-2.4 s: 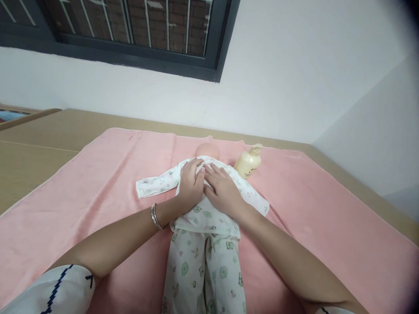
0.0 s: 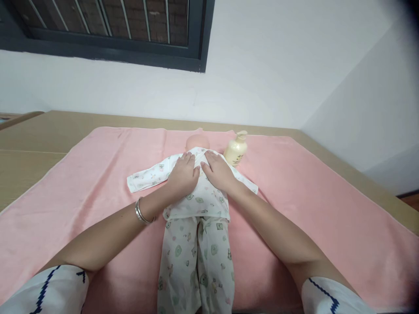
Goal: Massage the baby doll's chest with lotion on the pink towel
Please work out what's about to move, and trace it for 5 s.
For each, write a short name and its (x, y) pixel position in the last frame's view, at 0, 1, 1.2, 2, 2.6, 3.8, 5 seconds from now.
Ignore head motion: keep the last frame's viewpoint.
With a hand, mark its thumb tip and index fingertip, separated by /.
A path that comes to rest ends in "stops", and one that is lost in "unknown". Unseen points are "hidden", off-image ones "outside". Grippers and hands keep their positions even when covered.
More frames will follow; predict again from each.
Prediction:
right hand: (202, 161)/(203, 153) (199, 165)/(202, 152) (200, 169)/(204, 158) (201, 164)/(200, 155) stops

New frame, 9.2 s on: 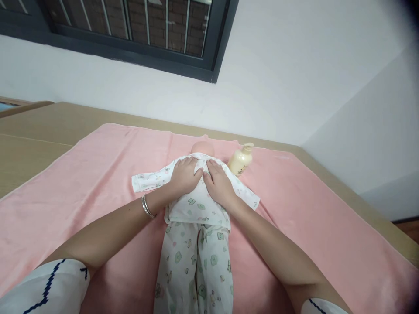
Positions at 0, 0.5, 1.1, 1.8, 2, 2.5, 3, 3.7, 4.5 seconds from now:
left hand: (200, 167)/(197, 158) (201, 173)/(200, 162) (201, 171)/(201, 161) (200, 170)/(201, 164) (198, 169)/(199, 160) (199, 169)/(199, 161) (200, 169)/(202, 167) (203, 172)/(203, 166) (199, 166)/(200, 164)
right hand: (204, 171)/(206, 160) (205, 170)/(203, 162) (206, 171)/(204, 163) (205, 175)/(204, 166) (204, 178)/(200, 168) (205, 173)/(204, 161) (207, 173)/(204, 171) (210, 168)/(206, 167) (206, 173)/(204, 165)

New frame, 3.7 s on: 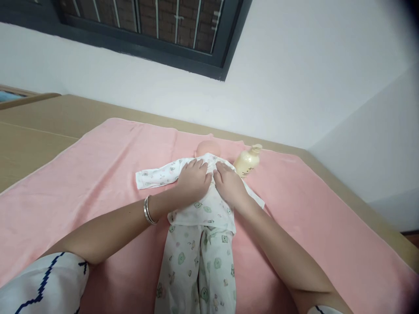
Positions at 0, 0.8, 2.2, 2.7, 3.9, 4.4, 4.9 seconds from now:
left hand: (209, 172)/(208, 166) (205, 166)/(206, 164) (205, 167)/(204, 160) (205, 168)/(204, 160) (203, 167)/(203, 164) (204, 166)/(204, 164) (205, 172)/(204, 173)
right hand: (217, 169)/(212, 168) (212, 174)/(210, 165) (210, 173)/(210, 161) (210, 173)/(210, 160) (209, 180)/(209, 168) (213, 175)/(212, 166) (212, 175)/(211, 166)

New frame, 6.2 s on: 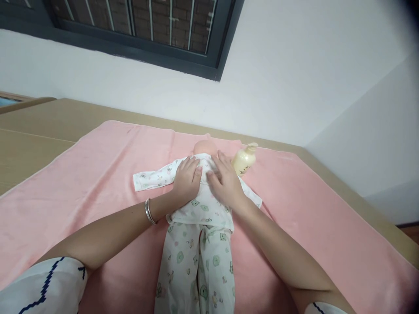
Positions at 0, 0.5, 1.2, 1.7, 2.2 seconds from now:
left hand: (199, 166)/(201, 160) (198, 166)/(201, 160) (210, 159)/(213, 155) (228, 131)/(239, 138) (225, 131)/(236, 138)
right hand: (209, 171)/(209, 156) (216, 167)/(217, 148) (253, 149)/(259, 125) (249, 154)/(253, 137) (246, 156)/(248, 141)

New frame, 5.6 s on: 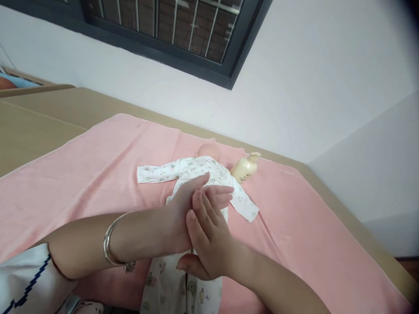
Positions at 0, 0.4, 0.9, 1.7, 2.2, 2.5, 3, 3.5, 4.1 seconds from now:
left hand: (202, 182)/(223, 182) (197, 145)/(204, 142) (200, 165)/(203, 162) (198, 167)/(204, 163) (201, 167)/(203, 161) (204, 173)/(207, 165) (206, 175)/(208, 171) (204, 170)/(202, 164) (205, 175)/(205, 167)
right hand: (170, 259)/(192, 212) (189, 196)/(187, 173) (210, 171)/(212, 162) (202, 178)/(202, 164) (207, 177)/(210, 167) (211, 173)/(212, 163) (213, 172)/(212, 163) (209, 175)/(206, 167) (208, 174)/(209, 163)

